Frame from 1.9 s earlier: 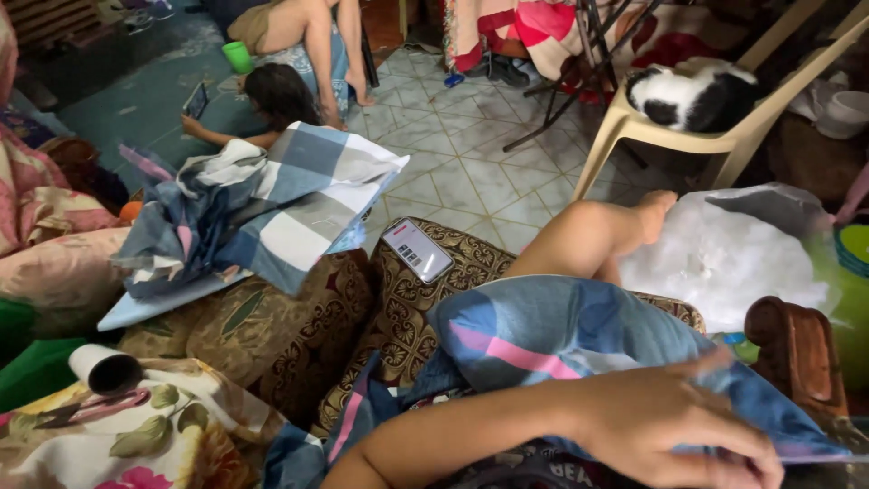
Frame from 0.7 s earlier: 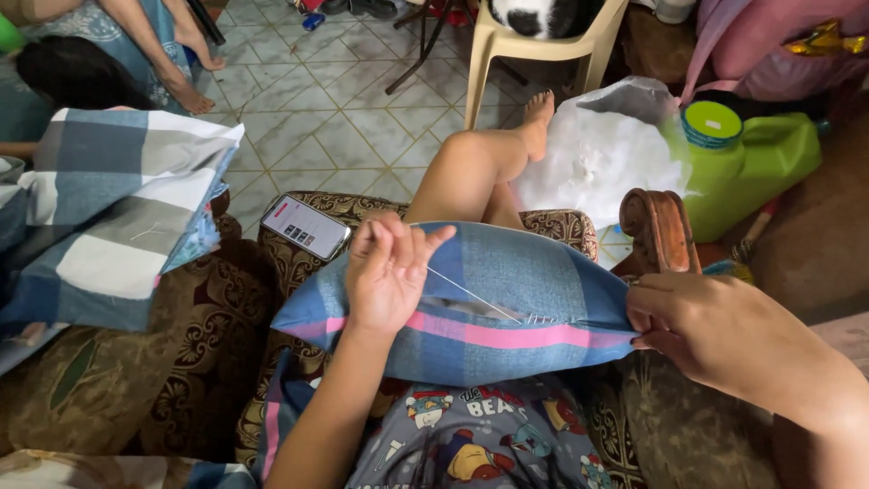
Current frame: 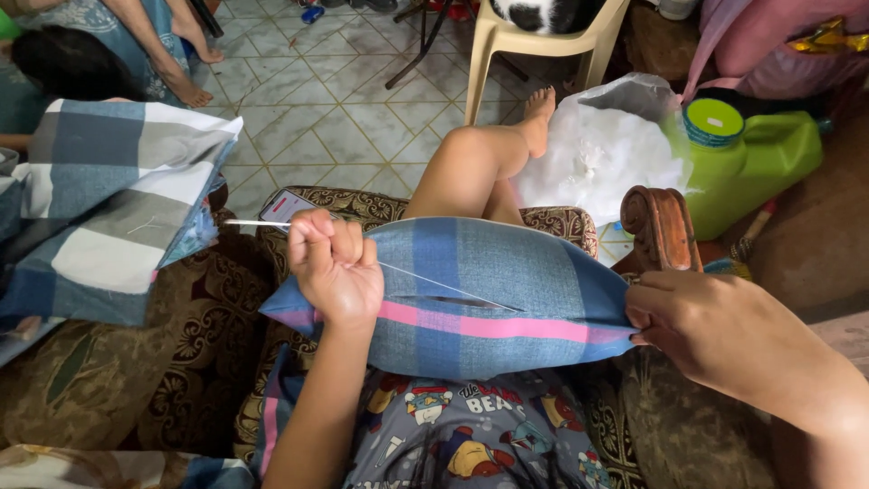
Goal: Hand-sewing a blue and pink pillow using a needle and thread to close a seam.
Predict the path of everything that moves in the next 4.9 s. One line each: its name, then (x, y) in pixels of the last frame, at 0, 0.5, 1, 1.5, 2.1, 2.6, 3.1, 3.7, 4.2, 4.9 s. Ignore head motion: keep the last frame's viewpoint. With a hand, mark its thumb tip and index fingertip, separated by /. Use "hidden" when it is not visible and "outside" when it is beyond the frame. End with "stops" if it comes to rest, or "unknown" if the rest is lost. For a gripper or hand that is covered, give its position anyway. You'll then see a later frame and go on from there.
blue plaid pillow with pink stripe: (468, 299) (472, 299) (477, 272) (477, 272) (466, 293) (465, 288) stops
sewing needle with white thread: (274, 224) (286, 248) (552, 308) (660, 300) (553, 281) (551, 294) (553, 300) (552, 300) (548, 302) (544, 301)
left hand: (307, 223)/(331, 238) (323, 244)/(348, 257) (518, 316)/(533, 319) (596, 329)/(601, 338) (496, 287)/(501, 293) (487, 284)/(503, 258) (477, 275)/(494, 280) (466, 279)/(491, 289) (465, 280)/(489, 293) (461, 277)/(484, 292)
right hand: (645, 323)/(655, 330) (658, 318)/(662, 323) (602, 356)/(598, 297) (740, 296)/(715, 293) (565, 288)/(558, 296) (565, 307)/(561, 301) (571, 305)/(567, 309) (565, 306)/(569, 313) (561, 307)/(565, 314) (561, 305)/(553, 307)

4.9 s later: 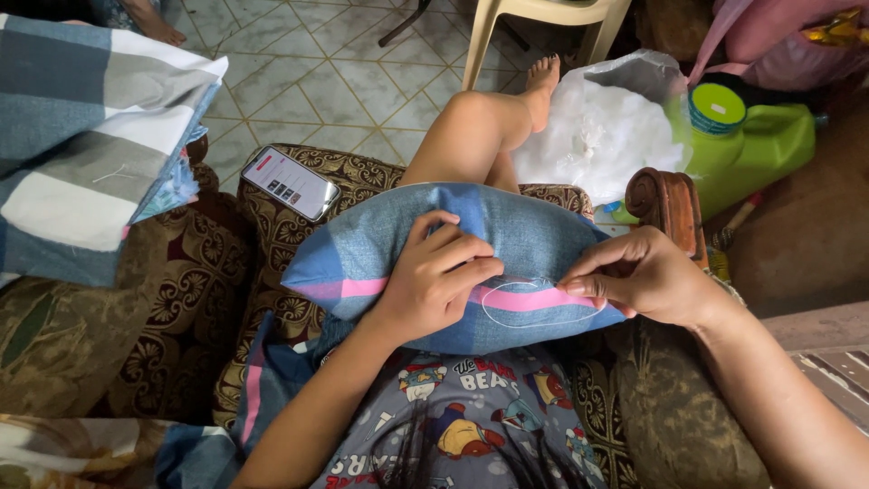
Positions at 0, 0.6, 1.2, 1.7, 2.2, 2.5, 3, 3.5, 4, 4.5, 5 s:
blue plaid pillow with pink stripe: (471, 269) (476, 268) (464, 282) (477, 289) (475, 281) (475, 274) stops
sewing needle with white thread: (551, 284) (535, 288) (541, 289) (682, 270) (641, 250) (600, 239) (560, 298) (564, 296) (563, 299) (561, 296) (552, 293)
left hand: (470, 255)/(494, 271) (495, 268)/(506, 268) (526, 283)/(532, 287) (553, 287)/(553, 296) (529, 295)/(532, 302) (529, 346)/(538, 359) (518, 295)/(513, 288) (522, 289)/(524, 291) (528, 290)/(527, 293) (528, 289)/(522, 293) (524, 285)/(518, 290)
right hand: (569, 289)/(560, 290) (550, 287)/(547, 285) (551, 295)/(546, 277) (810, 260)/(823, 251) (645, 271)/(647, 290) (610, 270)/(593, 258) (578, 318)/(580, 321) (586, 303)/(595, 306) (587, 312)/(598, 316) (584, 310)/(596, 317) (587, 297)/(569, 291)

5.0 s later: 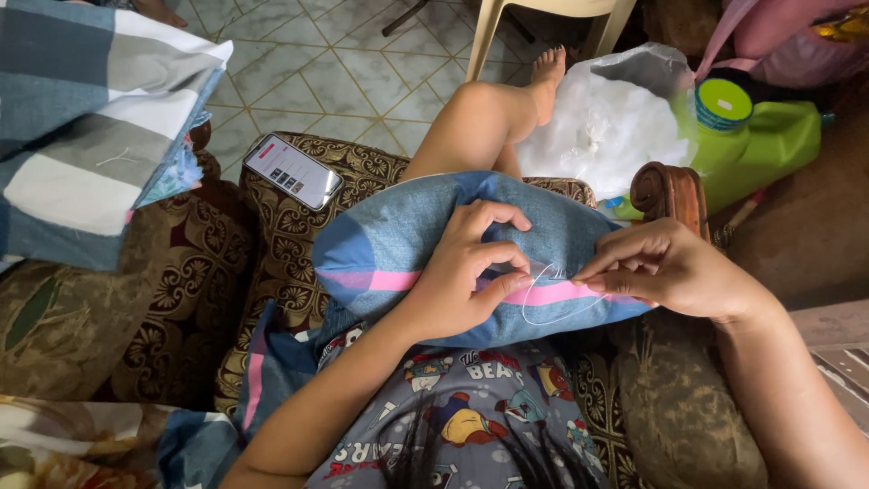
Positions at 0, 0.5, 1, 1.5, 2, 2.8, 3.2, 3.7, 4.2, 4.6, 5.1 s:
blue plaid pillow with pink stripe: (486, 261) (491, 260) (488, 258) (489, 257) (498, 249) (489, 248) (481, 267) (473, 266) (467, 265) (470, 264) (493, 248)
sewing needle with white thread: (557, 283) (555, 283) (551, 283) (541, 281) (526, 300) (625, 384) (524, 237) (421, 215) (400, 240) (391, 243) (597, 318)
left hand: (530, 273)/(524, 278) (532, 274)/(520, 279) (526, 270)/(523, 277) (526, 278)/(518, 280) (522, 309)/(522, 287) (588, 295)/(582, 307) (524, 208)/(528, 213) (411, 178)/(419, 187) (365, 167)/(374, 189) (350, 176)/(367, 194) (570, 326)/(583, 314)
right hand: (591, 286)/(574, 281) (589, 286)/(573, 285) (576, 287)/(565, 285) (550, 279)/(553, 274) (533, 304)/(524, 298) (686, 405)/(673, 381) (617, 309)/(631, 280) (644, 306)/(667, 294) (663, 310)/(681, 304) (667, 307)/(684, 297) (637, 369)/(634, 291)

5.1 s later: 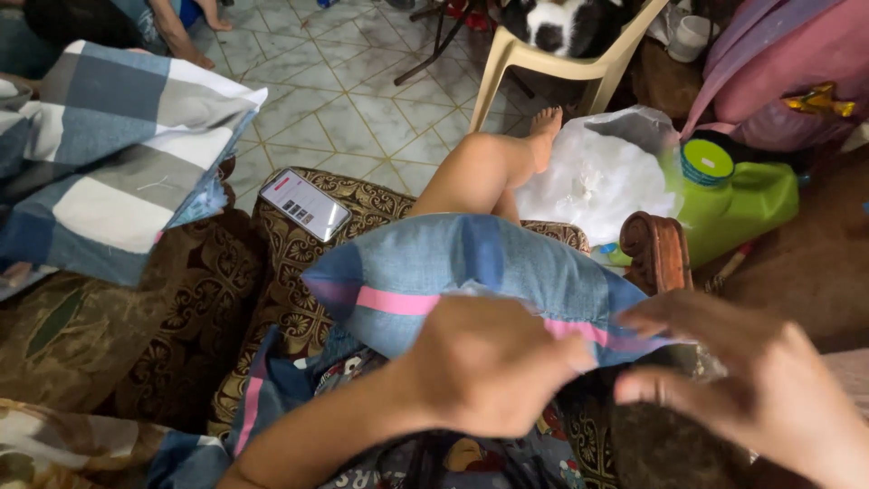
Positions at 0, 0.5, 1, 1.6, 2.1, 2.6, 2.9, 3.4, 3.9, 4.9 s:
sewing needle with white thread: (587, 350) (638, 376) (605, 329) (720, 231) (546, 316) (552, 314) (559, 312) (557, 315) (553, 315) (545, 311)
left hand: (563, 356)/(575, 347) (635, 377)/(605, 372) (608, 336)/(580, 349) (572, 289)/(581, 297) (472, 302)/(520, 263) (480, 271)/(506, 276) (515, 269)/(525, 277) (513, 285)/(518, 293) (507, 290)/(514, 297) (501, 290)/(506, 300)
right hand: (626, 405)/(623, 331) (633, 416)/(606, 406) (614, 337)/(579, 338) (691, 273)/(682, 261) (569, 314)/(563, 322) (582, 320)/(580, 325) (586, 316)/(586, 324) (583, 321)/(586, 330) (578, 320)/(581, 330) (573, 321)/(561, 321)

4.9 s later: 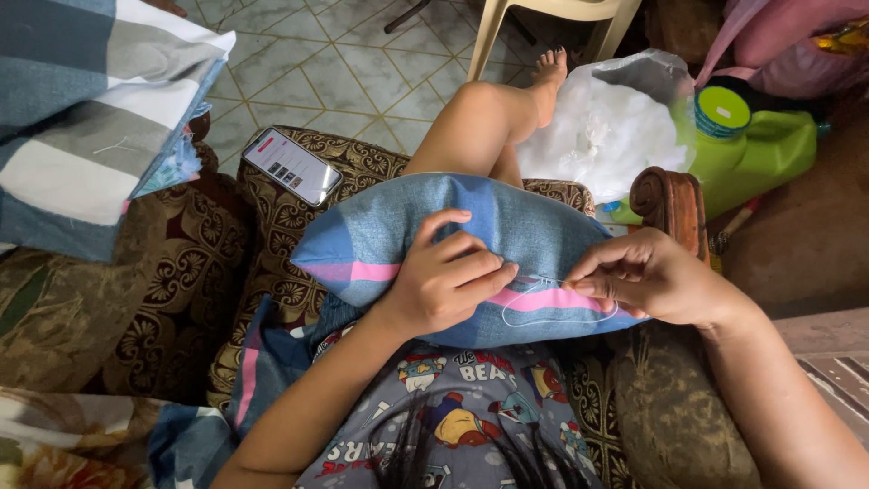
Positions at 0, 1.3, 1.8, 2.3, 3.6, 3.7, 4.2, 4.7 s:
blue plaid pillow with pink stripe: (471, 261) (420, 280) (378, 261) (477, 269) (499, 256) stops
sewing needle with white thread: (550, 281) (543, 266) (585, 271) (667, 371) (567, 292) stops
left hand: (503, 262)/(509, 272) (517, 265)/(513, 264) (546, 287)/(552, 282) (538, 308)/(544, 327) (548, 281)/(537, 290) stops
right hand: (580, 291)/(567, 291) (553, 274)/(547, 254) unknown

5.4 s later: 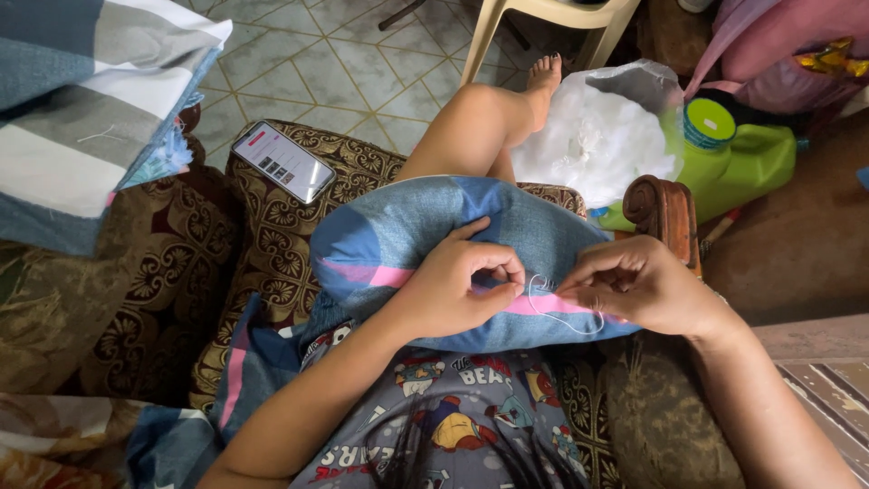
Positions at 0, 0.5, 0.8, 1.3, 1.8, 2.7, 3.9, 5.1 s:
blue plaid pillow with pink stripe: (478, 262) (479, 263) (481, 264) (483, 264) (487, 264) stops
sewing needle with white thread: (543, 293) (541, 293) (542, 293) (533, 297) (529, 300) (671, 341) (548, 392) (477, 249)
left hand: (521, 287)/(512, 294) (526, 286)/(524, 292) (526, 283)/(527, 291) (534, 292)/(533, 299) (530, 291)/(528, 299) (516, 283)/(524, 291) (544, 352)/(531, 367) (467, 238)/(429, 248)
right hand: (565, 304)/(556, 298) (563, 300)/(552, 296) (565, 296)/(553, 293) (545, 299)/(543, 291) (521, 308)/(525, 299) (825, 363)/(825, 348) (732, 488)/(692, 471) (700, 315)/(713, 329)

